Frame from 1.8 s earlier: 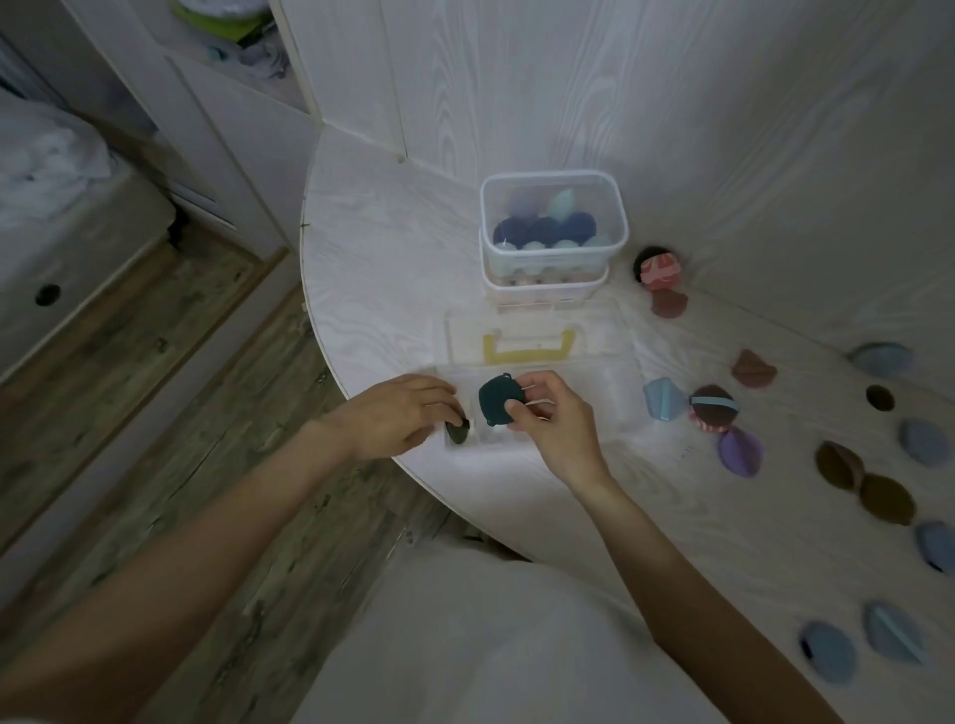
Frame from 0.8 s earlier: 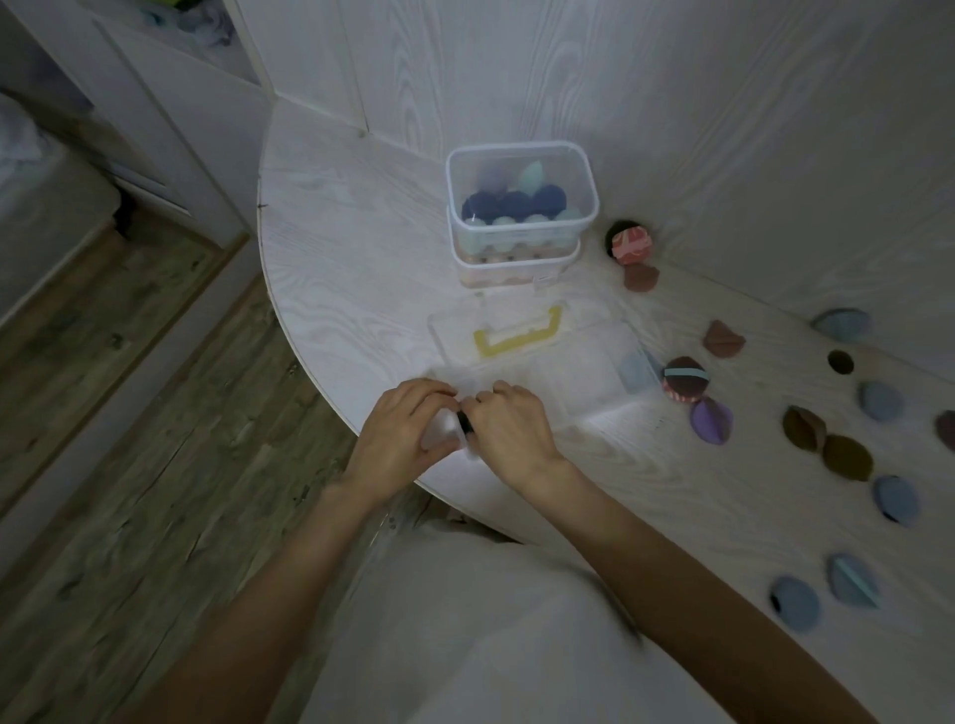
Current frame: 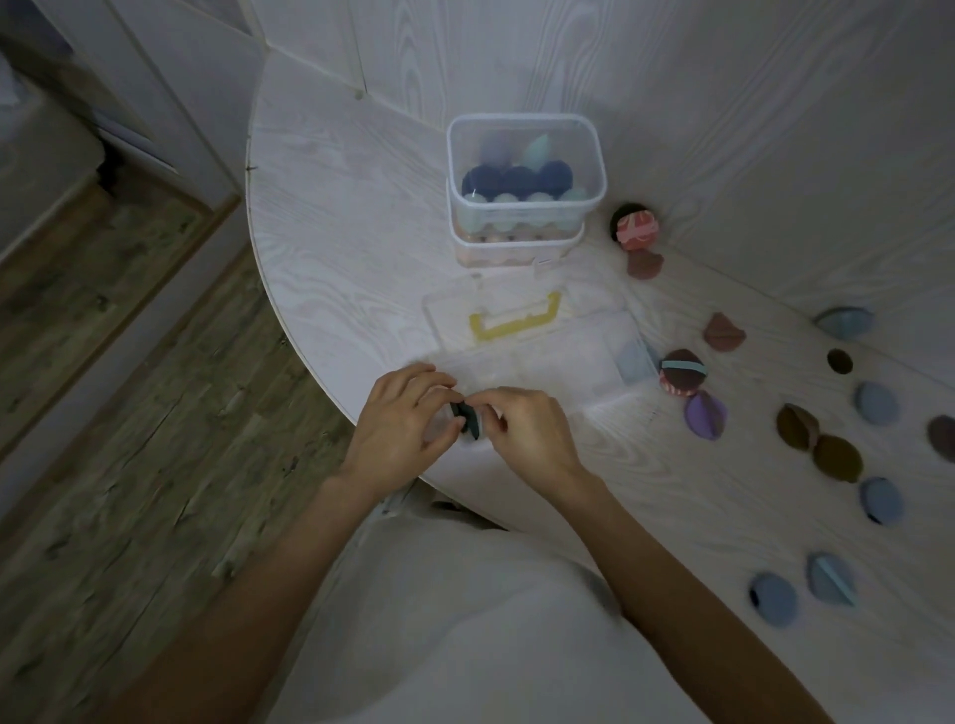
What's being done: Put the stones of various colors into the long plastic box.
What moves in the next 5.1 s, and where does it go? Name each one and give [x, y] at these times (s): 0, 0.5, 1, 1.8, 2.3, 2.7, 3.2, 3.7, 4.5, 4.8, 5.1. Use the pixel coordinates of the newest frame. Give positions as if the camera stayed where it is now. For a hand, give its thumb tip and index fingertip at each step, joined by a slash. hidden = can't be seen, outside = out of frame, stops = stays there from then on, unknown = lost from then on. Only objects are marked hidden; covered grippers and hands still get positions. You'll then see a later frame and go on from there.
dark teal flat stone: [470, 419] [466, 409] [469, 396] [459, 384] [461, 390] [461, 391] [462, 391] [460, 389] [458, 386] [468, 393] [462, 377]
dark green flat stone: [460, 417] [458, 406] [461, 391] hidden hidden hidden hidden hidden hidden [459, 396] hidden
dark green flat stone: [627, 218] [627, 218] [660, 244] [472, 392] [478, 384] [476, 392] [475, 391] [477, 392] [469, 390] [474, 385] [474, 375]
red and white patterned stone: [637, 230] [636, 228] [651, 269] [647, 328] stops
left hand: [461, 416]/[456, 397] [468, 411]/[465, 391] [468, 399]/[468, 383] [463, 396]/[455, 376] [463, 397]/[455, 387] [469, 400]/[455, 384] [462, 402]/[461, 383] [466, 405]/[462, 391] [456, 394]/[443, 348] [478, 408]/[461, 374] [473, 384]/[458, 363]
right hand: [484, 402]/[466, 394] [637, 245]/[635, 234] [648, 267]/[655, 263] [476, 414]/[478, 389] [492, 377]/[487, 352] [486, 398]/[488, 399] [482, 378]/[483, 360] [488, 384]/[481, 366] [467, 381]/[465, 368] [477, 366]/[479, 358] [485, 358]/[492, 359]

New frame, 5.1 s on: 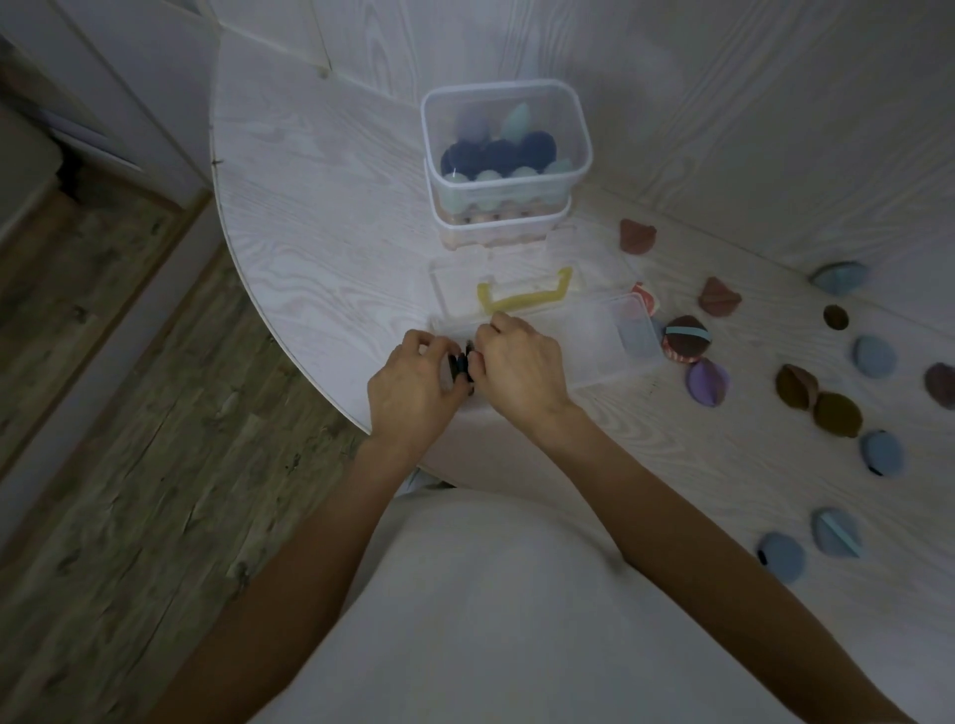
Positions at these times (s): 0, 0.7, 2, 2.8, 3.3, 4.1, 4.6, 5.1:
long clear plastic box with yellow handle: [537, 331] [537, 330] [539, 327] [539, 327] [539, 327] [564, 329] [571, 334] [576, 343]
dark teal flat stone: [457, 366] [458, 368] [472, 375] [472, 375] [472, 375] [495, 402] [509, 418] [523, 430]
dark green flat stone: [469, 363] [471, 360] [556, 377] stops
brown stone with light blue band: [686, 336] [686, 336] [695, 340] [513, 350] [492, 381] [527, 390] [535, 404] [547, 415]
olive stone with band: [797, 387] [797, 387] [779, 397] [653, 401] [557, 350] [540, 373] [560, 382] [567, 398]
purple flat stone: [706, 382] [706, 382] [706, 382] [706, 382] [706, 382] [706, 382] [704, 381] [676, 373]
left hand: [468, 372]/[451, 351] [451, 372]/[446, 341] [702, 353]/[704, 318] [503, 347]/[524, 347] [490, 377]/[498, 375] [521, 391]/[536, 365] [558, 379]/[553, 376] [571, 385]/[560, 384]
right hand: [478, 345]/[485, 345] [492, 363]/[490, 344] [776, 413]/[780, 391] [658, 406]/[668, 388] [567, 349]/[575, 334] [561, 368]/[547, 360] [721, 373]/[736, 360] [692, 374]/[708, 380]

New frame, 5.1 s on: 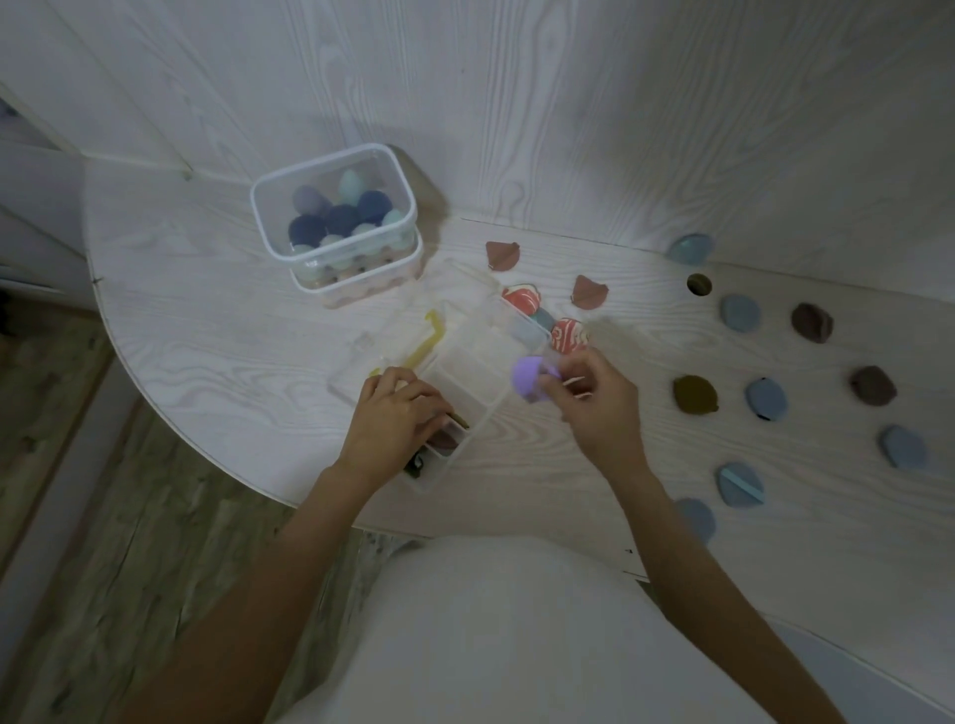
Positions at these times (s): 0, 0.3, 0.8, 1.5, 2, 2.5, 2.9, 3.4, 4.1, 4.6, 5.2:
red and white patterned stone: [522, 299] [522, 299] [522, 299] [522, 299] [522, 299] [522, 299] [522, 299] [528, 305] [478, 363] [470, 397] [471, 398]
red and white patterned stone: [569, 336] [569, 336] [569, 336] [569, 336] [569, 336] [569, 336] [569, 336] [563, 337] [575, 345] [505, 355] [465, 388]
olive flat stone: [695, 394] [695, 394] [695, 394] [684, 393] [459, 384] [449, 398] [458, 409] stops
purple flat stone: [533, 378] [462, 397] [454, 414] stops
left hand: [446, 411]/[444, 411] [441, 416]/[442, 410] [445, 413]/[444, 408] [480, 427]/[447, 409] [447, 426]/[436, 412] [439, 421]/[436, 411] [439, 394]/[444, 381] [533, 290]/[543, 271] [468, 362]/[475, 354] [462, 380]/[466, 383] [456, 389]/[457, 382]
right hand: [539, 376]/[552, 379] [461, 392]/[477, 401] [460, 409]/[464, 413] [670, 402]/[666, 392] [462, 395]/[464, 376] [462, 425]/[465, 413] [472, 397]/[463, 384] [574, 336]/[582, 310] [590, 343]/[594, 334] [513, 358]/[521, 352] [470, 394]/[482, 401]

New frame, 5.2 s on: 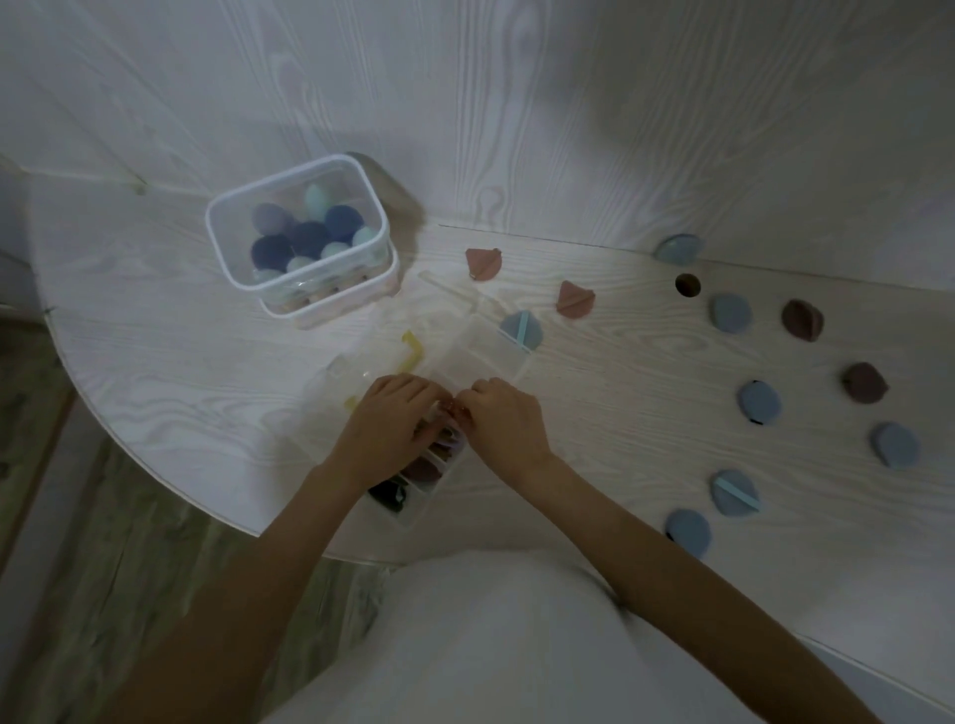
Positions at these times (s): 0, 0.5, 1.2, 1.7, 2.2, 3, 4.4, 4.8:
dusty pink fan-shaped stone: [575, 300] [571, 298] [465, 392] [459, 408] hidden hidden hidden hidden
dusty pink fan-shaped stone: [483, 264] [483, 264] [483, 264] [483, 264] [481, 262] [468, 402] [460, 406] [471, 408]
left hand: [441, 416]/[442, 406] [448, 409]/[445, 412] [445, 414]/[444, 417] [443, 415]/[446, 405] [452, 406]/[448, 408] [450, 420]/[443, 426] [445, 417]/[446, 420] [459, 409]/[465, 403]
right hand: [457, 418]/[469, 425] [572, 291]/[573, 280] [468, 394]/[481, 393] [468, 406]/[470, 401] [486, 275]/[487, 265] [469, 402]/[483, 410] [465, 408]/[470, 419] [525, 415]/[519, 399]

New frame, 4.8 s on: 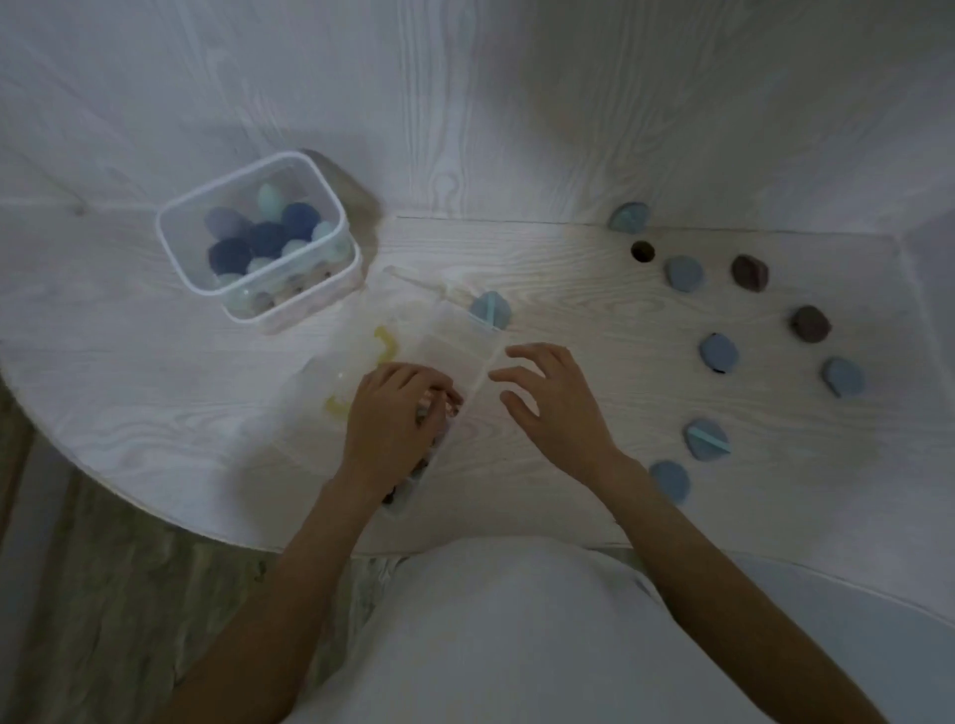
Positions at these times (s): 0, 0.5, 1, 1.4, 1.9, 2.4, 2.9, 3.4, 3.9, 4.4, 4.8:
blue flat stone: [670, 481] [670, 481] [667, 484] [527, 388] [453, 372] stops
blue stone with light blue band: [706, 439] [706, 439] [708, 434] [629, 418] [517, 359] [469, 355] [461, 373] stops
blue stone with light blue band: [491, 311] [491, 311] [491, 311] [491, 311] [491, 311] [491, 311] [491, 311] [498, 307] [455, 353] [456, 369] [460, 364]
left hand: [441, 389]/[446, 383] [662, 452]/[649, 420] [669, 485]/[657, 468] [513, 393]/[514, 373] [442, 367]/[456, 352] [436, 373]/[435, 373] [438, 369]/[437, 368] [438, 367]/[441, 365] [436, 371]/[435, 370] [436, 370]/[437, 367] [576, 372]/[577, 375]
right hand: [506, 387]/[498, 373] [717, 478]/[725, 451] [706, 438]/[711, 434] [643, 419]/[637, 400] [533, 359]/[534, 352] [476, 354]/[488, 346] [462, 355]/[467, 355] [506, 302]/[514, 295] [469, 361]/[470, 357] [466, 367]/[468, 367] [632, 377]/[620, 371]

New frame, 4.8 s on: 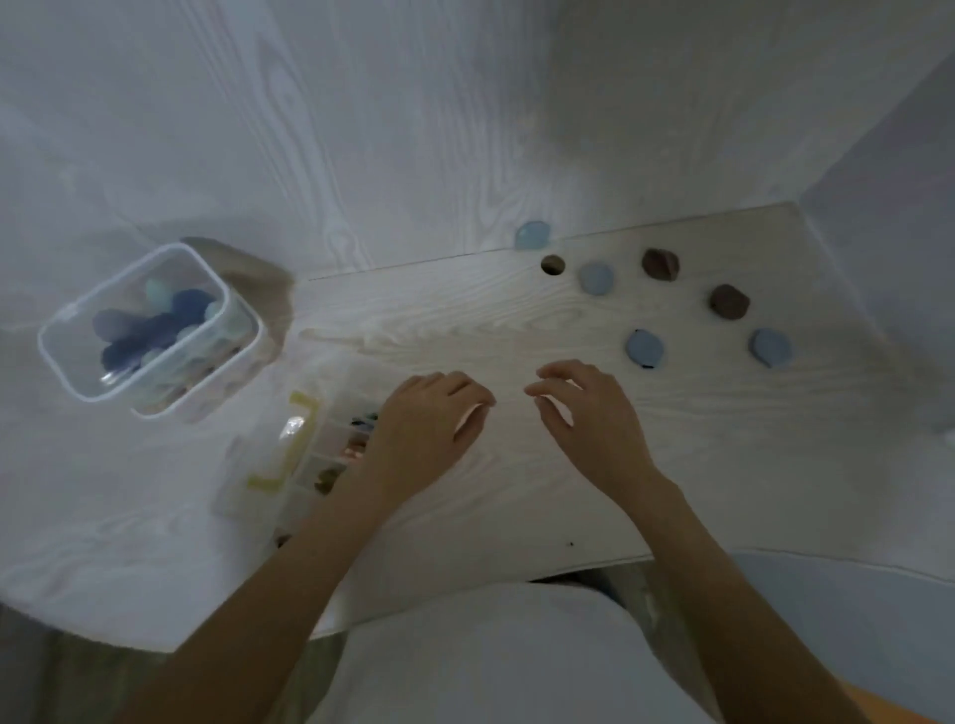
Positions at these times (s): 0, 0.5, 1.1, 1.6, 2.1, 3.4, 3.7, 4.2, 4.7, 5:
brown stone with brown band: [660, 264] [660, 264] [670, 278] [630, 344] [323, 514] [343, 520] [335, 516] [339, 514] [328, 524] hidden
plain brown flat stone: [728, 302] [728, 302] [741, 311] [683, 373] [473, 444] [431, 475] [405, 475] [392, 471] [353, 485] [326, 502]
left hand: [480, 401]/[486, 403] [673, 290]/[671, 267] [676, 273]/[650, 263] [628, 345]/[630, 336] [304, 524]/[313, 507] [341, 504]/[339, 498] [327, 505]/[331, 495] [313, 499]/[333, 496] [314, 518]/[323, 518] [308, 524]/[315, 529]
right hand: [542, 394]/[532, 389] [781, 307]/[768, 299] [747, 311]/[747, 296] [694, 377]/[692, 364] [480, 446]/[468, 435] [436, 478]/[430, 464] [411, 477]/[409, 462] [396, 474]/[398, 462] [356, 492]/[358, 478] [331, 502]/[336, 503]

